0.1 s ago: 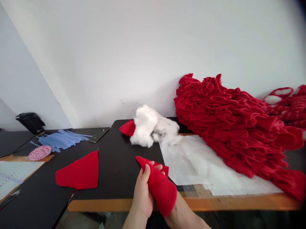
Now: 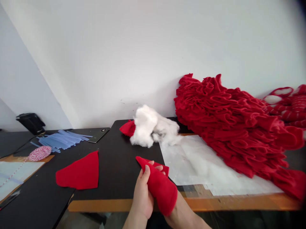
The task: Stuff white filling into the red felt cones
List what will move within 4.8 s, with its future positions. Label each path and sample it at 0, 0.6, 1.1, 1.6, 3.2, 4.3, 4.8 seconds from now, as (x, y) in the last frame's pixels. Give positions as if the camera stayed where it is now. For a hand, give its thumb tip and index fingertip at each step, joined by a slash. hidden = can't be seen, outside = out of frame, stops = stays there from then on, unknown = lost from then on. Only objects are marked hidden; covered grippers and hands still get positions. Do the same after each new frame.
red felt cone: (160, 187) (161, 185) (150, 175) (146, 169) (145, 158) (151, 163) (158, 167)
small tuft of white filling: (202, 163) (202, 163) (202, 163) (202, 163) (160, 158) (166, 167) hidden
left hand: (147, 164)/(152, 162) (147, 164)/(151, 162) (146, 163)/(151, 162) (138, 155)/(145, 154) (146, 152)/(146, 149) (155, 159)/(148, 152) (163, 168)/(154, 153)

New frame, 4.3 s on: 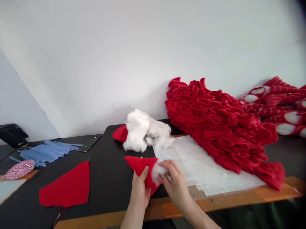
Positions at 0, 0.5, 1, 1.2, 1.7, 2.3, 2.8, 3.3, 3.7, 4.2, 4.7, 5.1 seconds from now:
red felt cone: (144, 169) (151, 173) (158, 168) (160, 170) (156, 165) (158, 166) (159, 169) (155, 167) (156, 168) (158, 171) stops
small tuft of white filling: (158, 172) hidden hidden hidden (161, 177) (163, 182) (165, 182) (162, 182) (163, 185) (161, 185) (159, 180) (162, 184)
left hand: (147, 164)/(141, 158) (155, 174)/(147, 158) (163, 181)/(151, 164) (157, 181)/(158, 179) (151, 176)/(150, 171) (153, 175)/(152, 170) (159, 178)/(157, 175) (154, 175)/(152, 171) (155, 176)/(154, 172) (152, 176)/(150, 173) (153, 183)/(151, 174) (155, 177)/(152, 173)
right hand: (164, 174)/(157, 167) (160, 174)/(158, 172) (165, 172)/(164, 167) (167, 172)/(170, 173) (167, 172)/(166, 168) (169, 174)/(167, 169) (168, 177)/(167, 170) (165, 177)/(159, 173) (166, 173)/(162, 164) (171, 175)/(166, 168) (170, 176)/(168, 170) (166, 176)/(165, 168)

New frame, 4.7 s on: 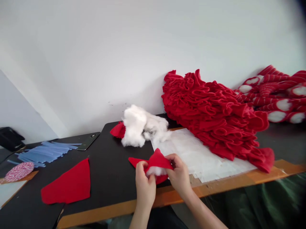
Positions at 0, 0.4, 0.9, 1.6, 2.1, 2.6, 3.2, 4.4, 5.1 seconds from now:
red felt cone: (157, 162) (156, 162) (141, 161) (134, 161) (128, 154) (131, 162) (138, 167) (144, 164) (140, 168)
small tuft of white filling: (156, 172) (160, 175) (155, 168) (144, 163) hidden hidden hidden hidden hidden
left hand: (151, 175)/(148, 167) (153, 169)/(150, 165) (144, 156)/(143, 153) (144, 159)/(141, 158) (127, 153)/(126, 148) (131, 157)/(128, 152) (131, 159)/(133, 152) (149, 171)/(148, 159) (137, 164)/(135, 158)
right hand: (167, 167)/(165, 161) (163, 167)/(162, 160) (162, 166)/(160, 161) (145, 168)/(142, 171) (142, 155)/(140, 149) (140, 163)/(140, 155) (137, 181)/(136, 163) (141, 173)/(145, 156) (141, 176)/(142, 162)

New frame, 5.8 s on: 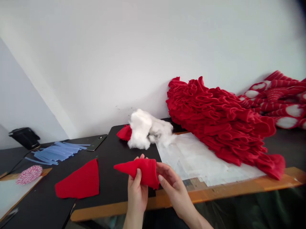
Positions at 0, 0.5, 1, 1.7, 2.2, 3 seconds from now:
red felt cone: (141, 171) (145, 194) (160, 204) (152, 190) (151, 162) (154, 158)
small tuft of white filling: hidden hidden hidden (167, 184) (164, 168) (162, 152)
left hand: (138, 168)/(138, 159) (143, 189)/(146, 176) (167, 203)/(163, 186) (153, 184)/(158, 181) (154, 162)/(153, 156) (150, 154)/(152, 152)
right hand: (157, 175)/(153, 164) (159, 212)/(154, 181) (182, 221)/(166, 195) (161, 218)/(156, 186) (160, 168)/(157, 165) (166, 157)/(165, 157)

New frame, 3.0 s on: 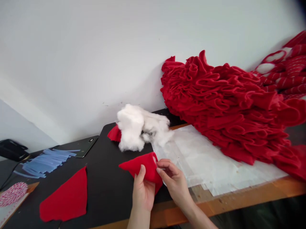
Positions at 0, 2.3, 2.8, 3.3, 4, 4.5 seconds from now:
red felt cone: (144, 169) (21, 181) hidden hidden hidden hidden
small tuft of white filling: (154, 159) (28, 183) hidden hidden hidden hidden
left hand: (141, 162)/(143, 159) (11, 181)/(16, 183) unknown

